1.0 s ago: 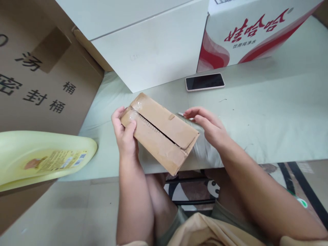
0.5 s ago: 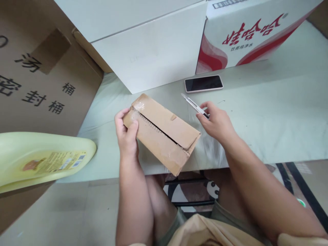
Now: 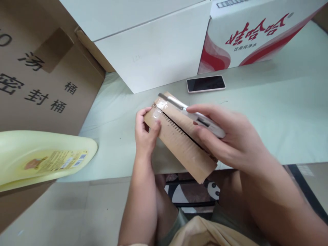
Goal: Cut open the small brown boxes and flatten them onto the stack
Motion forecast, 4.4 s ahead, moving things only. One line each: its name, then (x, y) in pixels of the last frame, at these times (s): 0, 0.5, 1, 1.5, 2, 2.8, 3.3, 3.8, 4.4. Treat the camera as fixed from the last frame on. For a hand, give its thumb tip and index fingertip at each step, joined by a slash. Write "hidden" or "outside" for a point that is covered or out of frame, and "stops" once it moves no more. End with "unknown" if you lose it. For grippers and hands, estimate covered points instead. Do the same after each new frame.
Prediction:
small brown cardboard box: (180, 139) (180, 140) (179, 140) (179, 140) (184, 139) (168, 145) (148, 146) (165, 115) (168, 103)
white utility knife: (194, 116) (186, 123) (182, 126) (183, 127) (215, 103) (190, 115) (187, 116) hidden hidden
left hand: (159, 120)/(150, 110) (154, 117)/(149, 115) (154, 117)/(148, 117) (154, 117)/(148, 117) (148, 114)/(148, 118) (119, 112)/(133, 118) unknown
right hand: (198, 126)/(183, 117) (190, 129)/(176, 121) (188, 129)/(173, 124) (189, 132)/(174, 127) (221, 116)/(208, 105) (196, 121)/(186, 116) (192, 124)/(180, 136) (186, 138)/(181, 122) (188, 121)/(194, 107)

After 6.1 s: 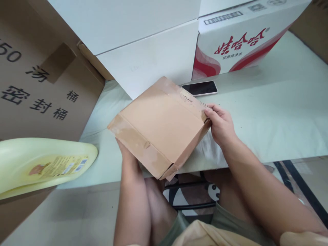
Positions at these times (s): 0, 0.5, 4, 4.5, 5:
small brown cardboard box: (161, 127) (160, 126) outside (286, 45) (286, 45)
right hand: (203, 110)/(202, 111) (204, 108)/(201, 107) outside (257, 81)/(258, 81) (168, 125)/(169, 124)

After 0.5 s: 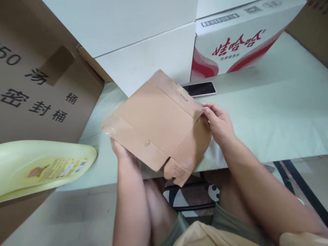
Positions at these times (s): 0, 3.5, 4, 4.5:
small brown cardboard box: (158, 127) outside (282, 46) (282, 46)
left hand: (108, 127)/(122, 121) outside/(257, 225) unknown
right hand: (202, 108)/(200, 107) outside/(326, 74) (255, 81)/(256, 81) (167, 127)/(168, 125)

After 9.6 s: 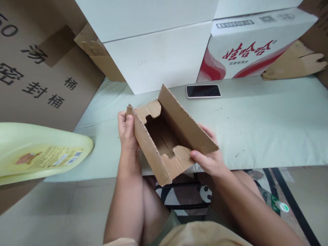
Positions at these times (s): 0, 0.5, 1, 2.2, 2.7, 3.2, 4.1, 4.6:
small brown cardboard box: (168, 139) (166, 148) (165, 147) (165, 147) (135, 142) (174, 120) (176, 124) (185, 127)
left hand: (129, 113)/(131, 117) (148, 130)/(146, 117) (148, 131)/(148, 122) (144, 129)/(148, 120) unknown
right hand: (190, 156)/(195, 127) (188, 165)/(176, 154) (191, 164)/(177, 153) (198, 153)/(184, 137) (198, 150)/(176, 141) (198, 148)/(192, 123) (203, 140)/(194, 125) (218, 137)/(204, 118)

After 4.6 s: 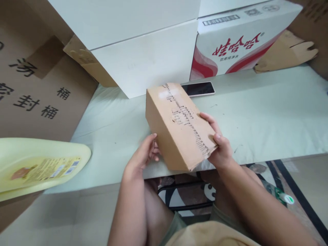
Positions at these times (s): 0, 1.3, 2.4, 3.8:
white utility knife: (182, 121) (182, 121) (209, 110) (176, 136)
small brown cardboard box: (179, 127) (165, 144) (173, 140) (171, 137)
left hand: (158, 134)/(164, 143) (140, 132)/(134, 123) (142, 127)/(138, 121) (149, 128)/(140, 118)
right hand: (212, 135)/(198, 117) (192, 148)/(179, 135) (214, 125)/(207, 120) (184, 141)/(171, 137)

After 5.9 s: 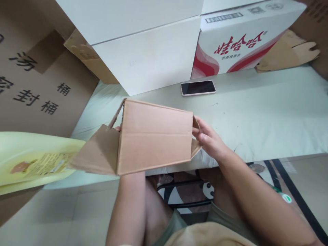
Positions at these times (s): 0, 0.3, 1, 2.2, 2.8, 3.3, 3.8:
small brown cardboard box: (151, 138) (162, 134) (167, 106) (166, 128) (180, 129) (184, 126) (273, 68)
right hand: (196, 136)/(183, 116) (193, 142)/(193, 110) (191, 123)/(196, 113) (223, 109)/(221, 103) (223, 118)/(213, 115) (231, 127)/(217, 126) (255, 103)/(247, 114)

